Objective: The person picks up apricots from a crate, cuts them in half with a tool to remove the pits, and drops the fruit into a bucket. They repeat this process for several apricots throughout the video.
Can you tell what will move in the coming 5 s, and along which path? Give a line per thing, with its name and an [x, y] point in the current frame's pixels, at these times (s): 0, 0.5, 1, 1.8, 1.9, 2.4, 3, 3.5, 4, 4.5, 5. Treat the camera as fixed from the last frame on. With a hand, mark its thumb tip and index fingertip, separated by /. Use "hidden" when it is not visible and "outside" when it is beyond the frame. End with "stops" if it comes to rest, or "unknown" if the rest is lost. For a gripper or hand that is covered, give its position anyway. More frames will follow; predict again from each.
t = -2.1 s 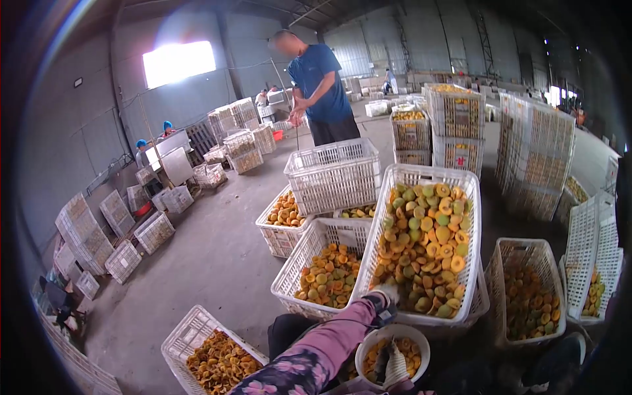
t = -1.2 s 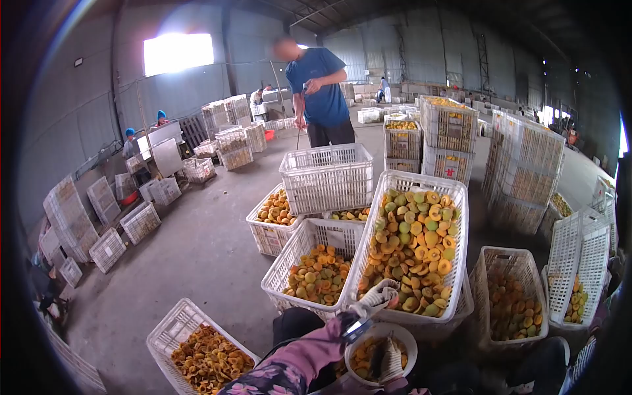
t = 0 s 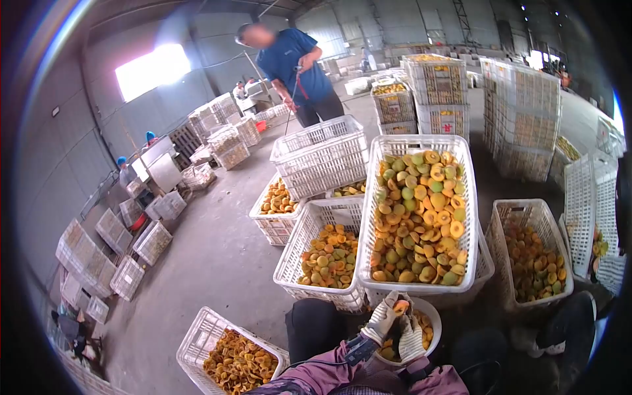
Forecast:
metal pitting knife: [403, 318] [402, 323] [398, 326] [393, 332] [393, 333] [397, 336] [395, 330] [398, 328] [403, 325] [401, 327] [400, 331]
apricot half: hidden hidden hidden hidden hidden [380, 261] [394, 317] [395, 318] [395, 318] [397, 317] [296, 268]
left hand: [393, 305]/[397, 294] [397, 306]/[405, 300] [399, 334]/[397, 328] [398, 279]/[392, 280] [396, 281]/[392, 281] [369, 256]/[382, 252] [389, 316]/[392, 306] [390, 315]/[392, 306] [392, 317]/[394, 307] [396, 319]/[397, 308] [278, 263]/[294, 260]
right hand: [403, 318]/[401, 311] [397, 323]/[391, 323] [381, 345]/[379, 340] [393, 330]/[388, 336] [393, 328]/[388, 333] [404, 326]/[395, 324] [393, 332]/[391, 324] [405, 327]/[399, 323] [410, 325]/[404, 323] [404, 327]/[394, 324] [399, 325]/[397, 332]

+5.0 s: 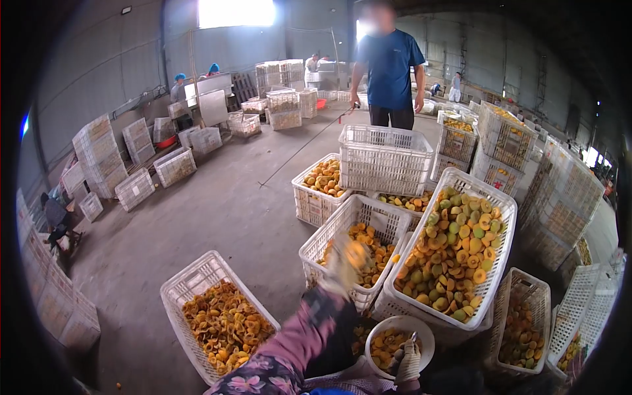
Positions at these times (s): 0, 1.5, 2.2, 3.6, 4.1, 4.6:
metal pitting knife: [408, 345] [417, 331] [399, 348] [411, 338] [406, 344] [409, 337]
apricot half: hidden [425, 322] [408, 341] hidden hidden hidden
left hand: [339, 243]/[354, 246] [423, 305]/[429, 314] [410, 338]/[409, 338] [420, 311]/[424, 319] [426, 321]/[427, 327] [439, 244]/[442, 235]
right hand: [410, 339]/[405, 344] [415, 332]/[415, 330] [394, 345]/[383, 349] [411, 339]/[409, 335] [410, 341]/[396, 352] [414, 334]/[402, 341]

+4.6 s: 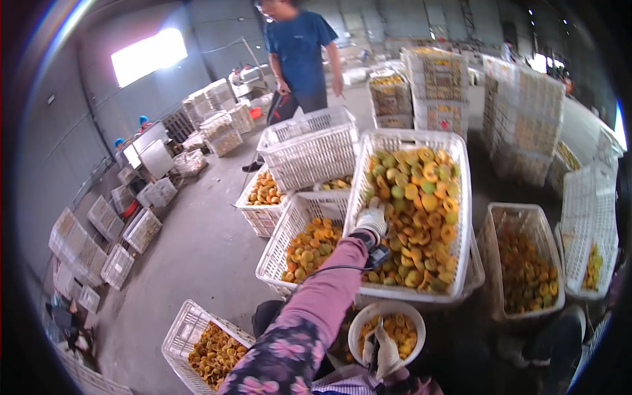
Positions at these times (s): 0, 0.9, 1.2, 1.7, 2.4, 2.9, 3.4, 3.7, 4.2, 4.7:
metal pitting knife: [376, 332] [383, 345] [381, 343] [388, 339] [385, 329] [377, 333] [373, 340] stops
apricot half: hidden hidden hidden hidden [385, 320] [382, 324] [352, 278] hidden hidden hidden
left hand: [382, 219]/[384, 206] [372, 237]/[369, 229] [378, 238]/[376, 214] [393, 261]/[396, 259] [382, 307]/[393, 311] [379, 309]/[387, 317] [338, 276]/[352, 271] [386, 255]/[380, 248] [384, 278]/[385, 269] [315, 179]/[321, 176]
right hand: [381, 327]/[371, 338] [386, 336]/[378, 348] [385, 338]/[377, 345] [390, 333]/[382, 340] [382, 332]/[381, 326] [377, 337]/[375, 329] [379, 338]/[367, 352] [379, 332]/[373, 347] [379, 331]/[372, 343] [383, 332]/[375, 339]

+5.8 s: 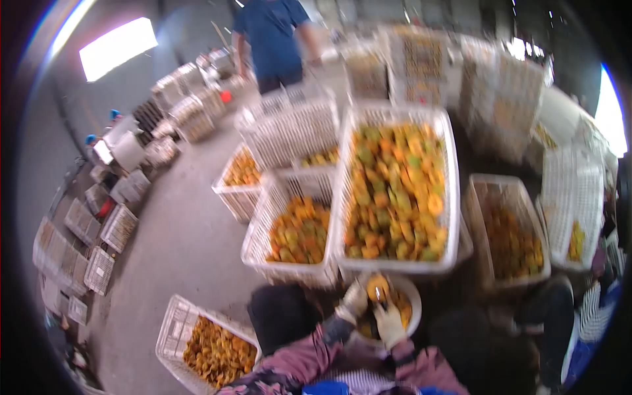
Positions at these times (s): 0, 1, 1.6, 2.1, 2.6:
metal pitting knife: [380, 299] [370, 316] [376, 312] [385, 311] [387, 303]
apricot half: [377, 287] [380, 303] hidden hidden hidden
apricot half: hidden hidden hidden [387, 249] [388, 291]
left hand: [368, 274]/[380, 275] [382, 288]/[385, 293] [384, 244]/[377, 239] [387, 247]/[382, 238] [375, 290]/[383, 279]
right hand: [373, 312]/[373, 301] [363, 319]/[360, 317] [377, 308]/[373, 320] [385, 302]/[378, 307] [388, 302]/[387, 295]

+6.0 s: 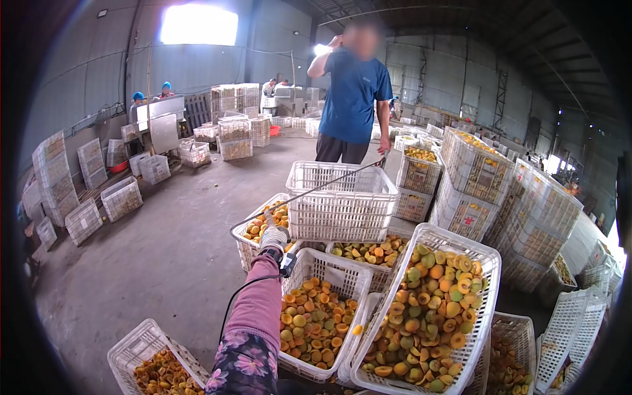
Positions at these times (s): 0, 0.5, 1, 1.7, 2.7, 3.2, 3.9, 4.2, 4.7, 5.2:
apricot half: hidden hidden [405, 384] outside [263, 260] hidden hidden hidden hidden hidden
apricot half: hidden hidden hidden hidden hidden [395, 389] outside outside outside [349, 352]
left hand: [282, 230]/[263, 216] [303, 252]/[301, 243] [397, 374]/[408, 376] outside/[415, 392] [256, 244]/[265, 249] [391, 381]/[397, 376] outside outside outside [366, 380]/[363, 369]

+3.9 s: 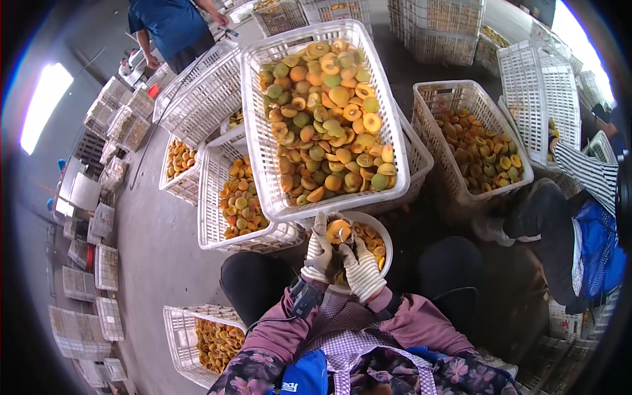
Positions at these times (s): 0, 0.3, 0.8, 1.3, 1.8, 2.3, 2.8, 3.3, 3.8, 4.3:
metal pitting knife: [344, 242] [338, 247] [331, 258] [328, 261] [340, 258] [336, 247] [333, 254] [333, 268] [346, 242] [341, 251]
apricot half: [339, 231] [338, 235] [333, 248] [247, 199] hidden hidden hidden hidden hidden hidden
apricot half: hidden hidden hidden hidden [329, 187] [327, 235] [329, 241] [242, 203] hidden hidden
apricot half: hidden hidden hidden hidden hidden hidden hidden hidden [343, 174] [341, 238]
left hand: [322, 221]/[339, 220] [322, 225]/[338, 225] [332, 230]/[336, 238] [289, 215]/[279, 206] [329, 197]/[333, 180] [312, 230]/[321, 220] [316, 233]/[326, 228] [256, 201]/[273, 186] [348, 183]/[351, 175] [320, 217]/[343, 220]
right hand: [342, 249]/[344, 240] [339, 249]/[348, 239] [324, 263]/[325, 256] [331, 260]/[325, 276] [340, 245]/[334, 255] [332, 255]/[334, 248] [330, 258]/[332, 251] [332, 259]/[327, 275] [344, 242]/[338, 253] [339, 251]/[341, 245]

